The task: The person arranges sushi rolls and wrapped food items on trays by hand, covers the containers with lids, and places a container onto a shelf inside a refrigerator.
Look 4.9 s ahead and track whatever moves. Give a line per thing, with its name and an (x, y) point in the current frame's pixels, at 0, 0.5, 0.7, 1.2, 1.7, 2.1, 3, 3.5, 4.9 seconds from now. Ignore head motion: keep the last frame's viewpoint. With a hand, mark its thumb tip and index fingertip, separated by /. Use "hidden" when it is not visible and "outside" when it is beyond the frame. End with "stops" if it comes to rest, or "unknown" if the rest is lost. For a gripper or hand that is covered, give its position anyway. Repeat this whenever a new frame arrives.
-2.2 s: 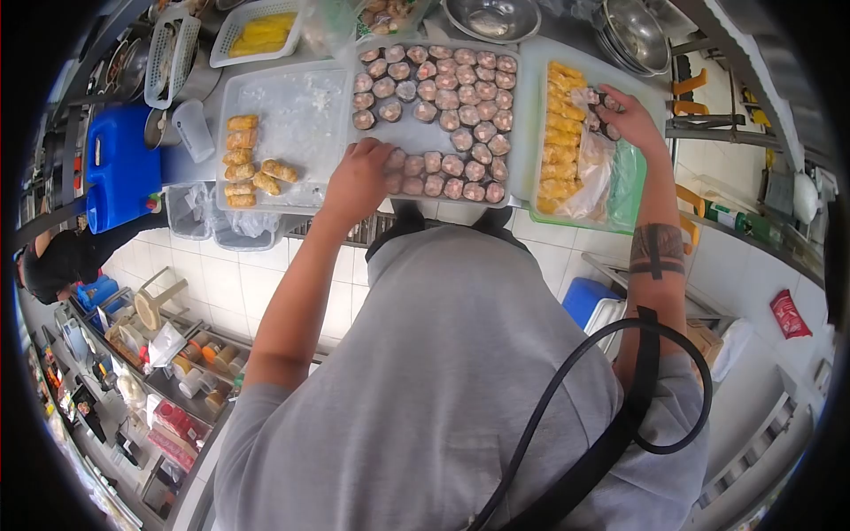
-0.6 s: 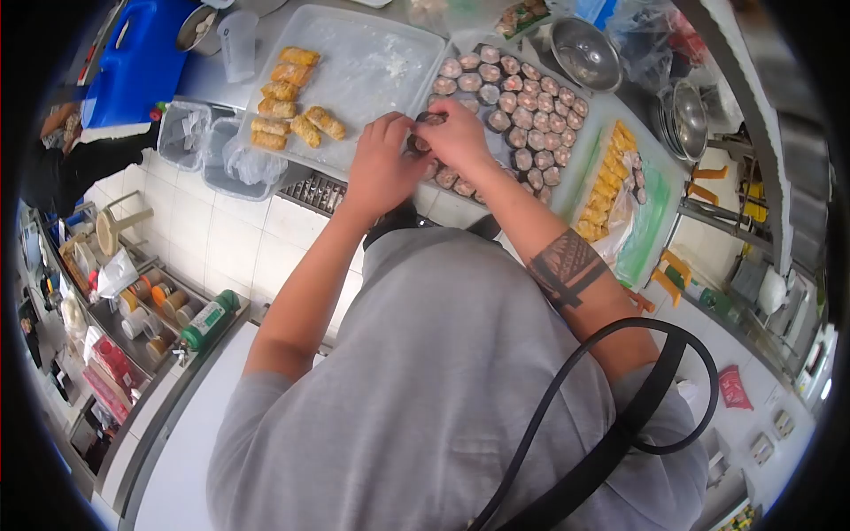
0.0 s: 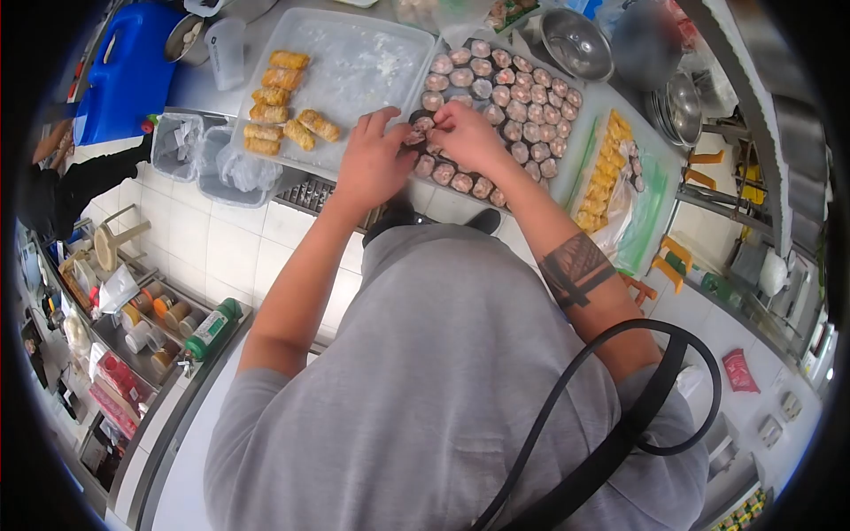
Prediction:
bunch of seaweed-wrapped rolls: (420, 129) (423, 130) (424, 131) (422, 131) (429, 129) (433, 134) (436, 139) (437, 132) (424, 122)
left hand: (409, 154)/(410, 130) (410, 156)/(413, 136) (408, 152)/(411, 135) (408, 158)/(412, 143) (412, 147)/(424, 131) (406, 146)/(422, 127) (411, 145)/(424, 130) (420, 143)/(429, 132) (478, 167)/(488, 145)
right hand: (425, 134)/(439, 125) (426, 115)/(443, 112) (438, 132)/(444, 125) (432, 150)/(432, 136) (434, 144)/(433, 126) (433, 147)/(436, 131) (437, 150)/(440, 133) (444, 147)/(442, 138) (648, 177)/(652, 165)

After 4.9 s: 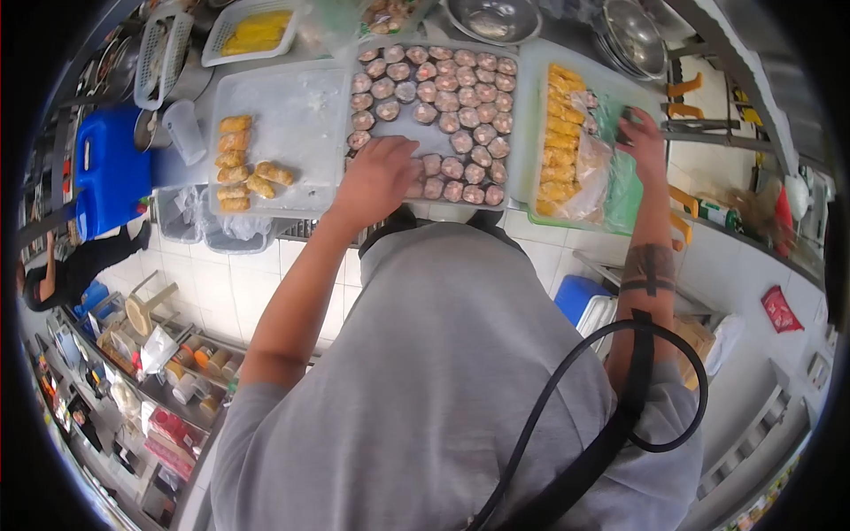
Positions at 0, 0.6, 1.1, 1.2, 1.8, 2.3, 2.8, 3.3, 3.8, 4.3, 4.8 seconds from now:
seaweed-wrapped rolls: (626, 127) (372, 146) hidden hidden hidden hidden hidden hidden hidden hidden hidden
seaweed-wrapped roll: hidden hidden hidden (591, 101) (590, 101) (593, 112) (627, 105) (415, 115) (414, 108) stops
left hand: (412, 172)/(415, 147) (354, 155)/(354, 131) (423, 157)/(425, 137) (423, 165)/(423, 148) (400, 163)/(407, 140) (412, 165)/(419, 143) (404, 161)/(412, 136) (383, 157)/(387, 136) (428, 145)/(422, 126) (424, 141)/(413, 118) (448, 175)/(445, 151)
right hand: (617, 125)/(620, 111) (395, 150)/(381, 142) (574, 87)/(570, 70) (618, 104)/(617, 89) (586, 123)/(586, 84) (589, 101)/(587, 88) (619, 96)/(624, 90) (431, 144)/(417, 131) (599, 101)/(605, 85) (583, 126)/(584, 111) (609, 127)/(608, 116)

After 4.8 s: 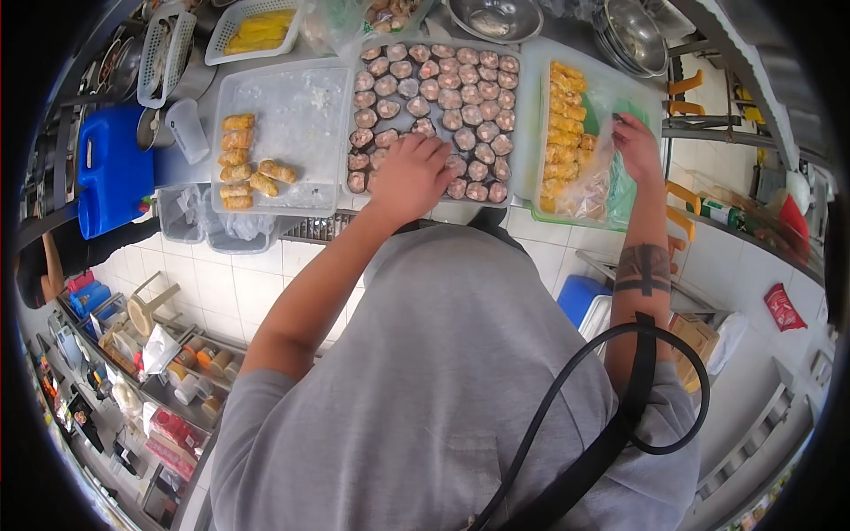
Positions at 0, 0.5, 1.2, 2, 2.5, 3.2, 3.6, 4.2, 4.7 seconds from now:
clear plastic sheet: (595, 165) (596, 152) (596, 152) (596, 152) (596, 152) (596, 152) (596, 152) (602, 140) (597, 129)
seaweed-wrapped roll: (618, 121) (630, 139) (432, 133) (440, 137) (434, 141) (435, 140) hidden hidden hidden
left hand: (451, 172)/(448, 148) (443, 163)/(442, 143) (407, 160)/(425, 139) (426, 160)/(433, 140) (402, 137)/(409, 121) (404, 146)/(416, 126) (429, 145)/(436, 129) (399, 186)/(406, 169) (344, 189)/(347, 174)
right hand: (611, 124)/(610, 114) (633, 122)/(633, 116) (439, 146)/(434, 128) (451, 140)/(449, 128) (442, 142)/(438, 128) (451, 135)/(442, 127) (559, 94)/(558, 79) (579, 172)/(606, 142) (587, 152)/(618, 133)

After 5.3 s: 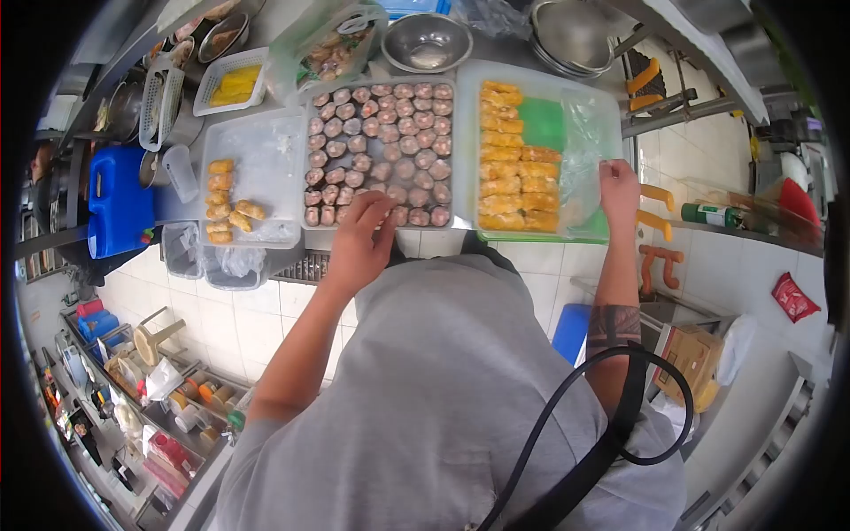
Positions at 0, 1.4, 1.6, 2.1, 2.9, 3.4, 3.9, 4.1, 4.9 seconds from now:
clear plastic sheet: (584, 166) (545, 203) (489, 215) (297, 282) (240, 249) (234, 255) stops
row of yellow wrapped rolls: (539, 179) (539, 179) (539, 179) (539, 179) (539, 179) (539, 179) (516, 182) (519, 180) (527, 158)
left hand: (389, 219)/(393, 203) (547, 234)/(545, 212) (503, 243)/(489, 212) (273, 301)/(262, 291) (232, 261)/(217, 254) (328, 305)/(327, 303) (473, 234)/(460, 195) (473, 234)/(463, 193) (319, 223)/(317, 200)
right hand: (605, 162)/(608, 163) (568, 231)/(569, 205) (514, 238)/(505, 219) (329, 291)/(316, 274) (401, 238)/(405, 207) (529, 142)/(556, 144) (515, 143)/(533, 149) (519, 149)/(536, 151) (539, 132)/(543, 127)

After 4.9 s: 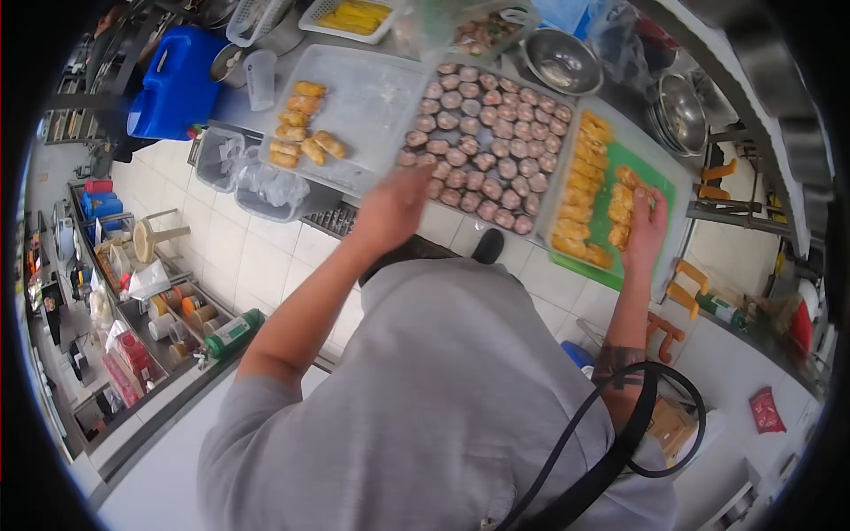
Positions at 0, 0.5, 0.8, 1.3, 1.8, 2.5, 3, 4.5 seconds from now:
row of yellow wrapped rolls: (622, 207) (367, 128) (388, 143) (381, 144) (344, 141) (375, 157) stops
pair of yellow wrapped rolls: (321, 147) (319, 131) (309, 136) (331, 64) (319, 67) stops
left hand: (423, 189)/(429, 165) (331, 143)/(333, 123) (305, 148)/(330, 123) (328, 77)/(351, 58) (301, 129)/(317, 95) (356, 182)/(366, 123) (457, 224)/(475, 187) (534, 257)/(544, 222)
right hand: (641, 191)/(641, 186) (362, 103)/(375, 99) (386, 117)/(399, 113) (381, 117)/(397, 116) (335, 123)/(356, 115) (469, 138)/(496, 134) (592, 225)/(611, 234) (573, 212)/(582, 223)

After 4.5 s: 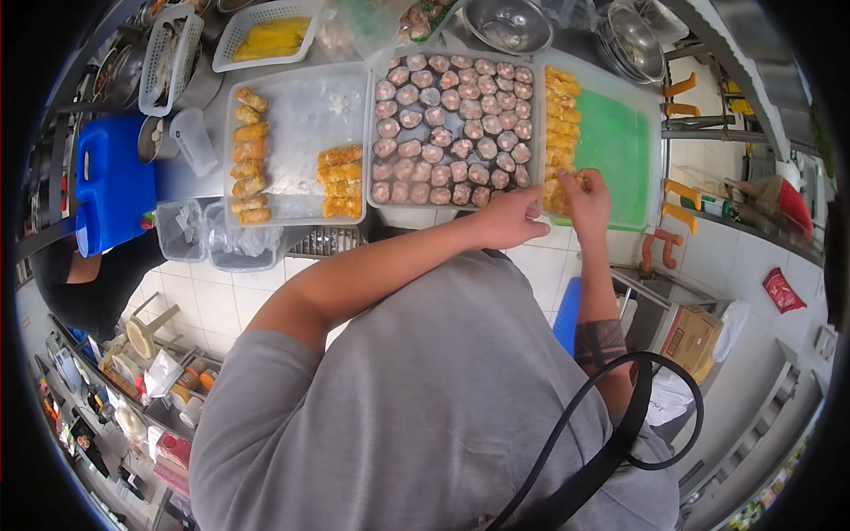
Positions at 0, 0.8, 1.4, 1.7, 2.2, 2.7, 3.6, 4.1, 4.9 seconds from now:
bunch of yellow wrapped rolls: (558, 196) (587, 187) (344, 128) (348, 124) stops
bunch of yellow wrapped rolls: (560, 146) (560, 146) (560, 146) (560, 146) (560, 146) (558, 156) (562, 159) (569, 166) (292, 95)
left hand: (544, 231)/(540, 191) (524, 215)/(527, 181) (319, 100)/(325, 100) (323, 114)/(324, 111) (344, 117)/(338, 89) (343, 121)/(342, 97) (330, 119)/(334, 101) (314, 124)/(308, 100) (301, 105)/(288, 87)
right hand: (564, 173)/(573, 179) (605, 161)/(603, 162) (324, 102)/(333, 101) (337, 109)/(339, 106) (610, 152)/(607, 148) (563, 132)/(576, 139) (560, 143)/(568, 138) (586, 125)/(578, 122) (302, 86)/(292, 73)

